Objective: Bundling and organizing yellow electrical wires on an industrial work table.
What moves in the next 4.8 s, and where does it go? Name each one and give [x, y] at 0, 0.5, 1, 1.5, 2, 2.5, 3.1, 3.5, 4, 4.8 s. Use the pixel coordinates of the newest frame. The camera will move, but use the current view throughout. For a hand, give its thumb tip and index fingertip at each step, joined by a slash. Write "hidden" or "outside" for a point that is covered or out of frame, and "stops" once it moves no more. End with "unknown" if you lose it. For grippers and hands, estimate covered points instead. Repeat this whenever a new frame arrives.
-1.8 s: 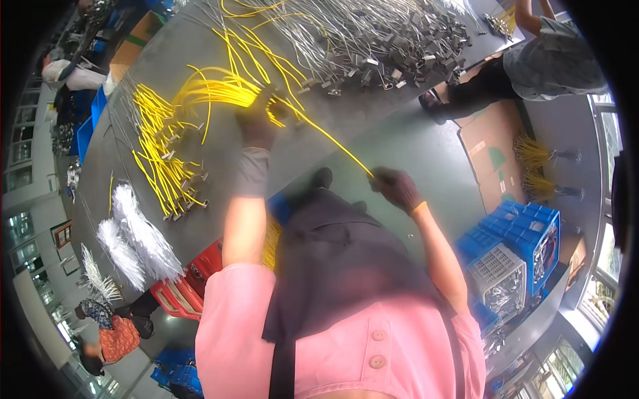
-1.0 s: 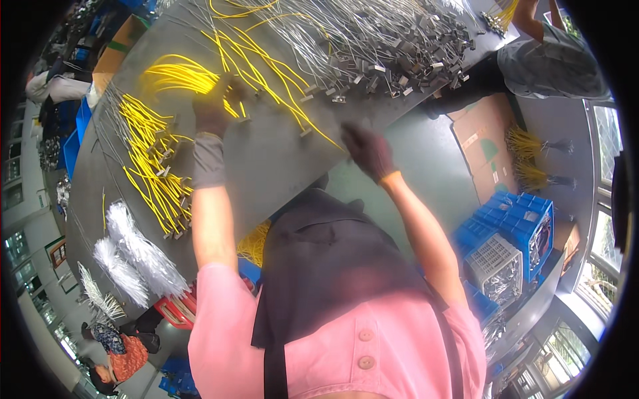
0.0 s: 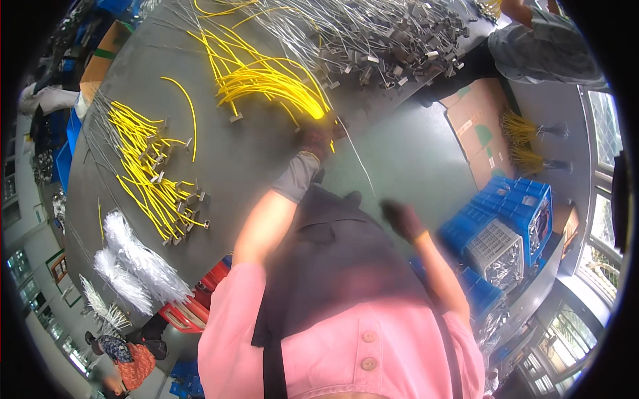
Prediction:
bundle of yellow wire sleeves: [280, 88] [280, 91] [297, 113] [271, 122] [300, 125] [318, 130] [213, 98] [202, 76] [95, 80] [159, 85]
metal cable with yellow sleeve: [351, 145] [361, 163] [368, 182] [355, 172] [361, 166] [350, 143] [324, 143] [332, 132] [275, 126] [256, 92]
left hand: [336, 113]/[334, 112] [332, 95]/[331, 92] [350, 125]/[352, 122] [318, 118]/[324, 117] [353, 142]/[356, 139] [368, 167]/[368, 166] [254, 93]/[254, 91] [238, 81]/[238, 70] [125, 71]/[129, 57] [185, 81]/[188, 77]
right hand: [384, 212]/[381, 203] [413, 282]/[412, 281] [418, 265]/[415, 260] [403, 256]/[406, 249] [401, 234]/[402, 231] [388, 187]/[388, 183] [396, 201]/[394, 195] [397, 189]/[399, 190] [374, 190]/[375, 190] [315, 88]/[329, 83]

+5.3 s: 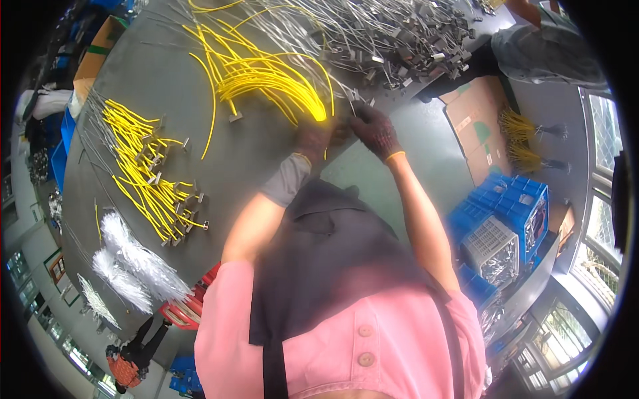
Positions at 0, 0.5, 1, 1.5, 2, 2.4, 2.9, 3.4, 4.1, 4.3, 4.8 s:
bundle of yellow wire sleeves: [280, 86] [199, 94] [266, 70] [316, 106] [310, 114] [342, 125] [314, 107] [282, 88] [248, 87] [302, 88] [302, 93]
metal cable with yellow sleeve: [329, 75] [305, 105] [388, 125] [379, 167] [370, 157] [388, 180] [372, 149] [330, 116] [287, 98] hidden hidden
metal cable with yellow sleeve: hidden hidden hidden hidden hidden hidden hidden hidden [317, 64] [339, 89] [364, 168]
left hand: [329, 123]/[329, 122] [257, 79]/[260, 75] [319, 80]/[317, 79] [372, 123]/[379, 121] [356, 108]/[358, 101] [393, 165]/[391, 162] [371, 127]/[370, 119] [330, 114]/[332, 112] [293, 102]/[294, 104] [345, 122]/[345, 122] [347, 111]/[346, 107]
right hand: [352, 118]/[354, 108] [335, 147]/[339, 143] [424, 216]/[421, 210] [419, 274]/[419, 273] [422, 270]/[421, 271] [418, 251]/[416, 246] [407, 205]/[401, 203] [361, 135]/[353, 138] [349, 102]/[352, 99] [376, 144]/[376, 135] [420, 272]/[420, 272]

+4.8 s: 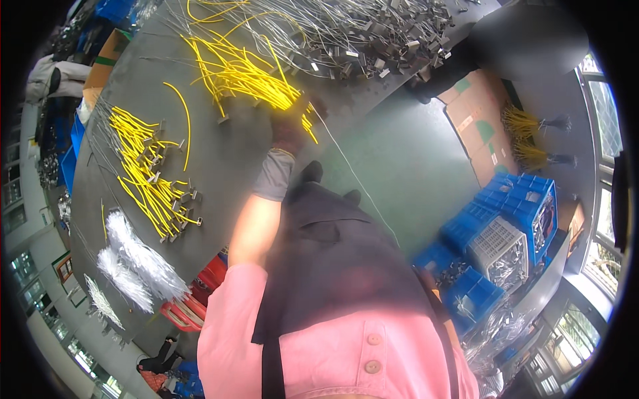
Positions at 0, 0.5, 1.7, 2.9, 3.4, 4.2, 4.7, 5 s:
bundle of yellow wire sleeves: [265, 88] [265, 107] [227, 92] [153, 111] [259, 92] [247, 43] [287, 74] [290, 79]
metal cable with yellow sleeve: [347, 163] [353, 172] [308, 137] hidden hidden hidden hidden hidden
metal cable with yellow sleeve: hidden hidden hidden [273, 55] [293, 70] [348, 104] [364, 160] [370, 162]
left hand: [308, 100]/[310, 97] [306, 109]/[310, 105] [268, 94]/[275, 95] [191, 96]/[202, 94] [312, 104]/[306, 107] [276, 65]/[274, 71] [323, 96]/[326, 97] [324, 93]/[324, 91]
right hand: [411, 270]/[412, 270] [421, 274]/[419, 272] [343, 177]/[338, 177] [314, 94]/[315, 86] [315, 108]/[322, 102] [393, 175]/[389, 173] [415, 263]/[418, 260] [420, 275]/[420, 277]

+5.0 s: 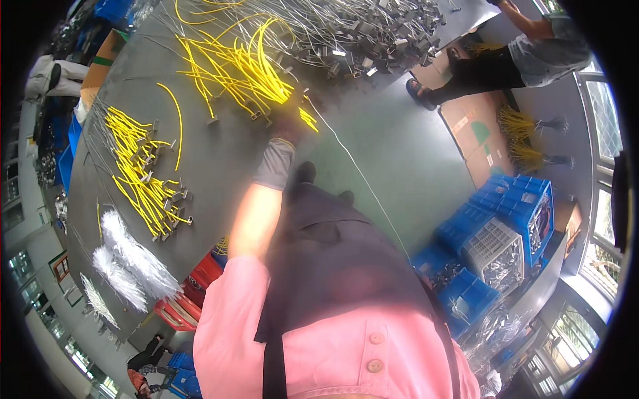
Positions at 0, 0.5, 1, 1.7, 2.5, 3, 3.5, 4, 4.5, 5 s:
bundle of yellow wire sleeves: [270, 80] [288, 107] [278, 118] [304, 122] [349, 133] [188, 81] [182, 73] [129, 72] [164, 118] [150, 131]
metal cable with yellow sleeve: [354, 163] [354, 172] [326, 127] [356, 173] [354, 116] [303, 127] [311, 138] [299, 93] hidden hidden
left hand: [303, 93]/[304, 92] [318, 128]/[325, 125] [315, 136]/[324, 127] [342, 140]/[344, 144] [390, 162]/[390, 166] [224, 85]/[235, 76] [207, 71]/[212, 66] [156, 81]/[159, 82] [172, 152]/[165, 148] [165, 157]/[164, 161]
right hand: [407, 276]/[407, 277] [403, 246]/[403, 244] [359, 186]/[356, 184] [386, 225]/[382, 217] [393, 196]/[384, 187] [377, 209]/[369, 203] [371, 201]/[369, 198] [344, 168]/[339, 165] [268, 77]/[268, 70] [244, 79]/[247, 72]

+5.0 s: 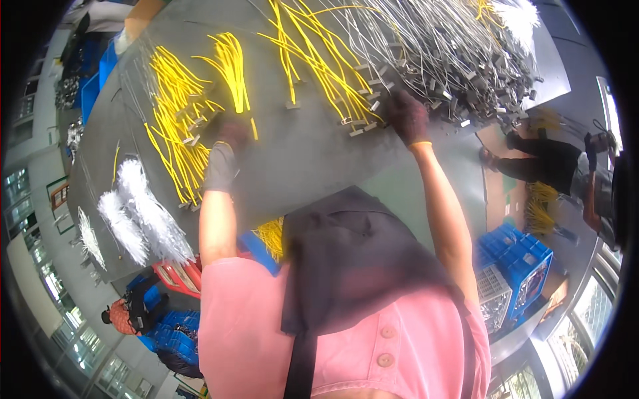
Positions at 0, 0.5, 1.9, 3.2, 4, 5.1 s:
bundle of yellow wire sleeves: [236, 82] [302, 84] [351, 125] [339, 105] [351, 73] [364, 94]
metal cable with yellow sleeve: [367, 60] [401, 83] [411, 202] [393, 181] hidden hidden
metal cable with yellow sleeve: hidden hidden hidden hidden [384, 58] [415, 108]
left hand: [242, 117]/[239, 121] [335, 109]/[341, 114] [394, 147]/[397, 135] [389, 129]/[394, 130] [380, 110]/[387, 100] [398, 135]/[398, 137]
right hand: [389, 98]/[393, 91] [418, 131]/[416, 131] [429, 301]/[428, 301] [402, 227]/[394, 222] [397, 81]/[379, 98] [428, 170]/[427, 165]

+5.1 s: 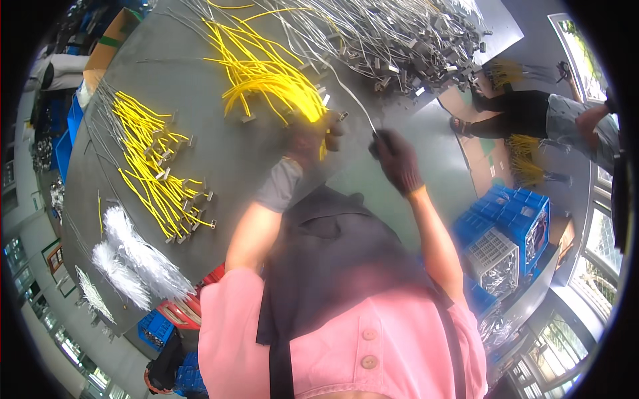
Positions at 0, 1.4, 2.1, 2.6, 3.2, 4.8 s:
bundle of yellow wire sleeves: [290, 92] [343, 137] [336, 139] [259, 117] [190, 71] [286, 75]
metal cable with yellow sleeve: [344, 87] [385, 181] [375, 175] [362, 165] [358, 159] hidden
left hand: [335, 118]/[337, 120] [391, 166]/[393, 164] [379, 165]/[378, 167] [303, 112]/[302, 100] [230, 55]/[227, 45] [333, 84]/[336, 86]
right hand: [378, 141]/[376, 137] [417, 241]/[415, 236] [414, 238]/[412, 232] [418, 224]/[414, 217] [426, 227]/[424, 223] [399, 223]/[402, 216]

